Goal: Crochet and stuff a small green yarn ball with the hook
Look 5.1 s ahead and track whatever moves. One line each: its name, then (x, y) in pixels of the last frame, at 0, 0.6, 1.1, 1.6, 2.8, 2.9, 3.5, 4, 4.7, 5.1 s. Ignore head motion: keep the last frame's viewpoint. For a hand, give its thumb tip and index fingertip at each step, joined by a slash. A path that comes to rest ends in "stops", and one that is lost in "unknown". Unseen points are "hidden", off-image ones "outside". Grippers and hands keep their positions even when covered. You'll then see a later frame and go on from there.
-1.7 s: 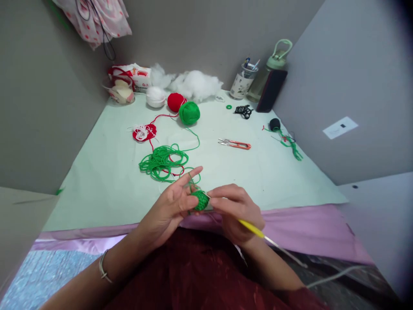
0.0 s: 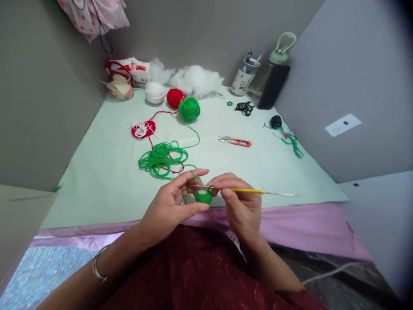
small green crocheted ball: (203, 196) (199, 194) (196, 191) (201, 196) (200, 193) (203, 192) (199, 191) (203, 196) (198, 194) (198, 198)
yellow-handled crochet hook: (245, 190) (247, 179) (242, 219) hidden (233, 220) (245, 203) (253, 191) (245, 189) (236, 175) (242, 176)
left hand: (211, 206)/(208, 172) (206, 202)/(205, 172) (202, 196)/(201, 166) (204, 196)/(203, 172) (203, 189)/(209, 171) (204, 191)/(204, 167) (198, 186)/(207, 168) (209, 204)/(209, 173) stops
right hand: (221, 189)/(212, 188) (226, 184)/(216, 186) (211, 203)/(202, 199) unknown

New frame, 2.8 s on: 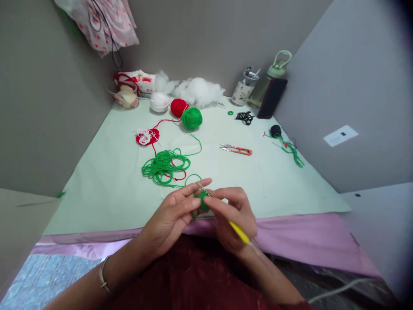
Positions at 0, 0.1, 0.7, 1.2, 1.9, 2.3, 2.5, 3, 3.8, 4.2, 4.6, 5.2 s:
yellow-handled crochet hook: (236, 229) (247, 212) (255, 200) (248, 198) (239, 184) (244, 185) (245, 187) (236, 248) (230, 253) (252, 228) (229, 252) (229, 241)
left hand: (206, 197)/(212, 180) (207, 200)/(207, 175) (202, 194)/(209, 176) (212, 212)/(212, 182) (211, 210)/(210, 185) (209, 212)/(212, 183) (210, 212)/(214, 184) (201, 202)/(206, 178) (199, 203)/(203, 175) (199, 203)/(201, 172) (200, 196)/(198, 170) (204, 198)/(204, 173)
right hand: (212, 205)/(207, 198) (215, 199)/(205, 194) (230, 193)/(221, 191) (222, 197)/(212, 197) (227, 185)/(220, 189) (232, 189)/(221, 194) (230, 193)/(221, 198) (208, 216)/(197, 212) (207, 214)/(197, 216) (222, 214)/(208, 208) (209, 221)/(199, 219) (206, 209)/(199, 208)

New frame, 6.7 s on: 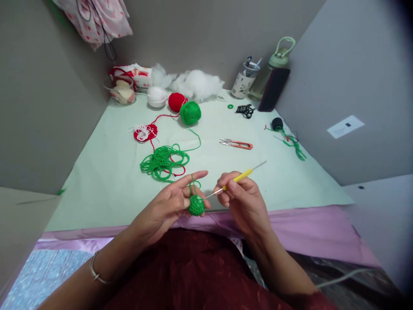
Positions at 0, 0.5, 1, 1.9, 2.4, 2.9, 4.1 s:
small green crocheted ball: (196, 205) (200, 201) (198, 195) (193, 193) (192, 190) (194, 193) (193, 195)
yellow-handled crochet hook: (236, 179) (238, 201) (238, 184) (246, 215) (230, 244) (245, 235) (251, 229)
left hand: (198, 198)/(207, 172) (206, 207)/(197, 159) (206, 201)/(194, 157) (200, 194)/(191, 157) (197, 192)/(185, 164) (200, 195)/(185, 163) (200, 198)/(193, 161)
right hand: (228, 180)/(222, 187) (209, 203)/(202, 198) (221, 187)/(210, 187) (213, 208)/(200, 201) (206, 211)/(195, 207) (212, 216)/(205, 203) (217, 214)/(207, 207)

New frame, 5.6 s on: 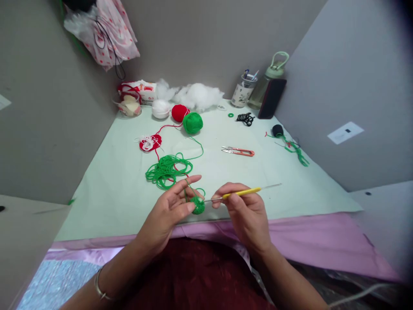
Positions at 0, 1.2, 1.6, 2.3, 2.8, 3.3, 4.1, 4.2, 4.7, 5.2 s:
small green crocheted ball: (197, 205) (205, 216) (204, 209) (204, 210) (203, 209) (200, 203) (197, 201) (198, 201) (201, 209) (200, 206)
yellow-handled crochet hook: (243, 193) (245, 222) (239, 199) (234, 192) (244, 205) (252, 205) (256, 202) (257, 202) (248, 208) (241, 196)
left hand: (198, 202)/(199, 178) (214, 223)/(203, 172) (214, 216)/(198, 173) (216, 216)/(202, 171) (210, 216)/(201, 172) (199, 194)/(204, 188) (196, 196)/(200, 190) (196, 196)/(200, 189) (205, 211)/(202, 176) (207, 214)/(198, 170)
right hand: (230, 195)/(218, 193) (215, 216)/(206, 208) (223, 199)/(217, 197) (222, 192)/(214, 193) (222, 204)/(215, 201) (225, 194)/(218, 191) (231, 196)/(221, 196) (231, 196)/(222, 196) (222, 204)/(212, 204) (223, 196)/(214, 197)

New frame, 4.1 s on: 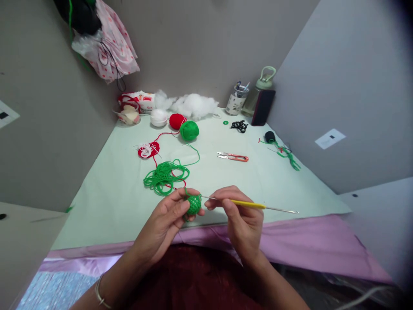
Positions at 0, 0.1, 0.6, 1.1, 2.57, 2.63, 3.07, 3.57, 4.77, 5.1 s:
small green crocheted ball: (193, 205) (193, 205) (196, 212) (195, 209) (195, 209) (194, 207) (199, 209) (196, 213) (192, 211) (198, 215)
yellow-handled crochet hook: (247, 204) (247, 204) (239, 210) (233, 199) (241, 236) (233, 248) (217, 253) (249, 240) (242, 209) (238, 204)
left hand: (191, 199)/(195, 194) (192, 200)/(196, 193) (199, 213)/(197, 181) (202, 216)/(194, 175) (194, 211)/(191, 188) (195, 210)/(191, 186) (197, 207)/(194, 186) (200, 218)/(201, 183) (192, 210)/(201, 188) (199, 219)/(205, 193)
right hand: (224, 199)/(215, 199) (224, 199)/(215, 199) (215, 206)/(206, 207) (217, 199)/(208, 201) (210, 221)/(198, 215) (206, 220)/(195, 216) (203, 220)/(192, 224) (214, 226)/(204, 218) (219, 206)/(210, 206) (222, 207)/(213, 208)

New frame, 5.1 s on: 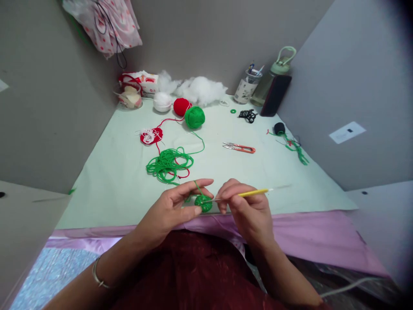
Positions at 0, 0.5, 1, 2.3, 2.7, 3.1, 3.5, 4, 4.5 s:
small green crocheted ball: (203, 203) (200, 201) (198, 201) (207, 202) (210, 202) (207, 207) (199, 201) (195, 211) (199, 204)
yellow-handled crochet hook: (249, 194) (242, 184) (252, 194) (255, 253) (230, 243) (269, 230) (262, 200) (248, 188) (240, 186)
left hand: (205, 208)/(212, 182) (211, 209)/(206, 173) (211, 210)/(207, 175) (210, 202)/(208, 172) (214, 206)/(208, 176) (209, 206)/(213, 178) (203, 200)/(205, 176) (198, 195)/(217, 193) (200, 193)/(214, 184)
right hand: (231, 196)/(221, 197) (226, 189)/(217, 192) (226, 199)/(214, 203) (218, 217)/(215, 200) (214, 209)/(205, 212) (237, 217)/(228, 210) (235, 199)/(225, 200) (233, 192)/(225, 195) (228, 187)/(221, 192)

